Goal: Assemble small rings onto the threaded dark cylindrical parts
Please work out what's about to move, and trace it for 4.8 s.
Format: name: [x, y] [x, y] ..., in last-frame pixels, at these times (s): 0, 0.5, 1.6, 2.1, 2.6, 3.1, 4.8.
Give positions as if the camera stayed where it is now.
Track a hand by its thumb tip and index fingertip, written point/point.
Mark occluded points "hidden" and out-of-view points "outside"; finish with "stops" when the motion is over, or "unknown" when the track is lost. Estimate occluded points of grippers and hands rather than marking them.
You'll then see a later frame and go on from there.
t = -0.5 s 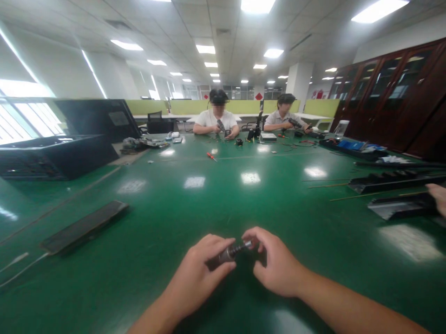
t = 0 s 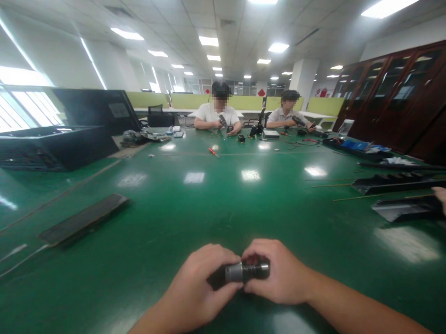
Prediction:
dark threaded cylindrical part with silver collar: [240, 271] [237, 271] [236, 266] [237, 263] [233, 261] [231, 258] [62, 270]
small dark ring: hidden [247, 268] [248, 262] [248, 259] [250, 255] [252, 251] [237, 253]
left hand: [237, 282]/[242, 269] [237, 279]/[240, 264] [236, 273]/[239, 256] [233, 270]/[237, 254] [231, 267]/[234, 251] [227, 260]/[234, 246] unknown
right hand: [248, 292]/[244, 270] [246, 279]/[244, 272] [249, 269]/[249, 267] [250, 265]/[249, 264] [252, 261]/[251, 260] [252, 257]/[251, 257] [235, 262]/[232, 255]

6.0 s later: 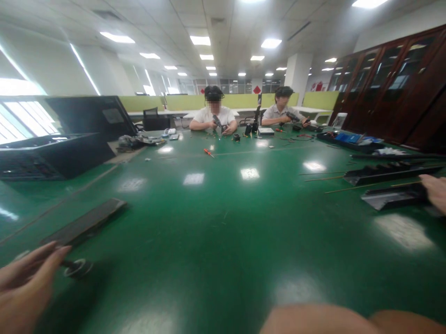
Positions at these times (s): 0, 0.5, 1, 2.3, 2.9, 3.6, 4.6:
dark threaded cylindrical part with silver collar: [77, 268] hidden hidden [228, 259] [228, 257] [225, 255] [221, 251]
small dark ring: hidden hidden hidden [236, 258] [237, 255] [238, 252] [241, 246]
right hand: [427, 188]/[408, 186] [427, 193]/[420, 189] [224, 331]/[219, 312] [236, 264]/[235, 265] [237, 262]/[237, 263] [239, 258]/[240, 259] [242, 251]/[242, 253]

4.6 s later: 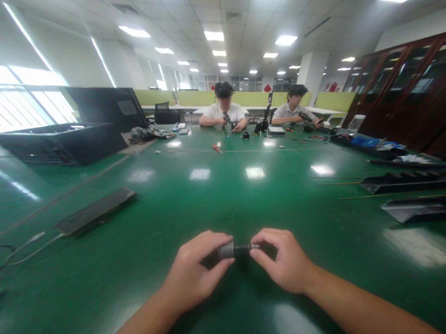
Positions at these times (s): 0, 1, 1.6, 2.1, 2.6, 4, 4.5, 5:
dark threaded cylindrical part with silver collar: [232, 250] [229, 247] [220, 234] [158, 239] [91, 244] [91, 244] [91, 244] [87, 244]
left hand: [229, 258]/[234, 242] [225, 255]/[230, 239] [219, 242]/[218, 229] unknown
right hand: [253, 252]/[253, 254] [254, 248]/[255, 251] [256, 245]/[255, 248] [254, 246]/[254, 248] [249, 250]/[249, 252] [245, 256]/[242, 245] [246, 257]/[242, 247] [247, 260]/[242, 248]

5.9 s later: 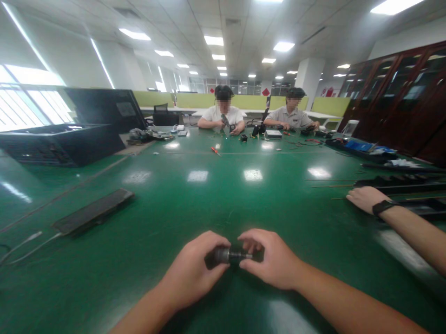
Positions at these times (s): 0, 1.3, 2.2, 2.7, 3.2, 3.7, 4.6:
dark threaded cylindrical part with silver collar: [229, 255] [234, 263] [231, 261] [229, 259] [225, 256] [223, 253] [222, 251]
small dark ring: hidden [241, 262] [241, 261] [242, 258] [242, 254] [244, 251] [246, 248]
left hand: [225, 262]/[230, 252] [233, 271]/[237, 260] [231, 269]/[234, 257] [228, 266]/[231, 255] [225, 263]/[228, 251] [222, 261]/[225, 248] [220, 257]/[222, 244]
right hand: [244, 267]/[238, 246] [242, 268]/[241, 268] [243, 267]/[243, 266] [244, 263]/[244, 263] [243, 261]/[245, 261] [244, 256]/[246, 258] [246, 254]/[248, 255]

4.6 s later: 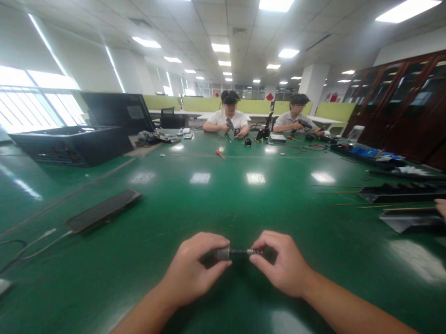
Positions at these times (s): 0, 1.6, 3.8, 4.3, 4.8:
dark threaded cylindrical part with silver collar: [230, 253] [101, 234] hidden hidden [155, 244]
left hand: [227, 259]/[230, 246] [126, 220]/[104, 205] unknown
right hand: [253, 258]/[255, 258] [245, 262]/[244, 263] [243, 297]/[234, 272] [244, 298]/[234, 275] [244, 274]/[236, 258]

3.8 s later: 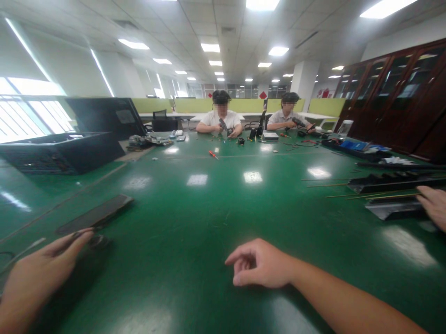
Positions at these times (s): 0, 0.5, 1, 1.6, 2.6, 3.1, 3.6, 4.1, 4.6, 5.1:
dark threaded cylindrical part with silver collar: hidden hidden [145, 248] [226, 257] [230, 263] [230, 262] [229, 261] [228, 260] [225, 258] [223, 256]
small dark ring: hidden hidden hidden hidden [236, 261] [237, 260] [238, 259] [239, 257] [239, 254] [241, 252]
right hand: [231, 291]/[224, 269] [232, 292]/[224, 271] [234, 270]/[227, 255] [252, 261]/[233, 244] [238, 268]/[234, 264] [239, 266]/[237, 263] [240, 264]/[237, 263] [241, 264]/[238, 261] [241, 260]/[239, 259] [243, 258]/[241, 256]

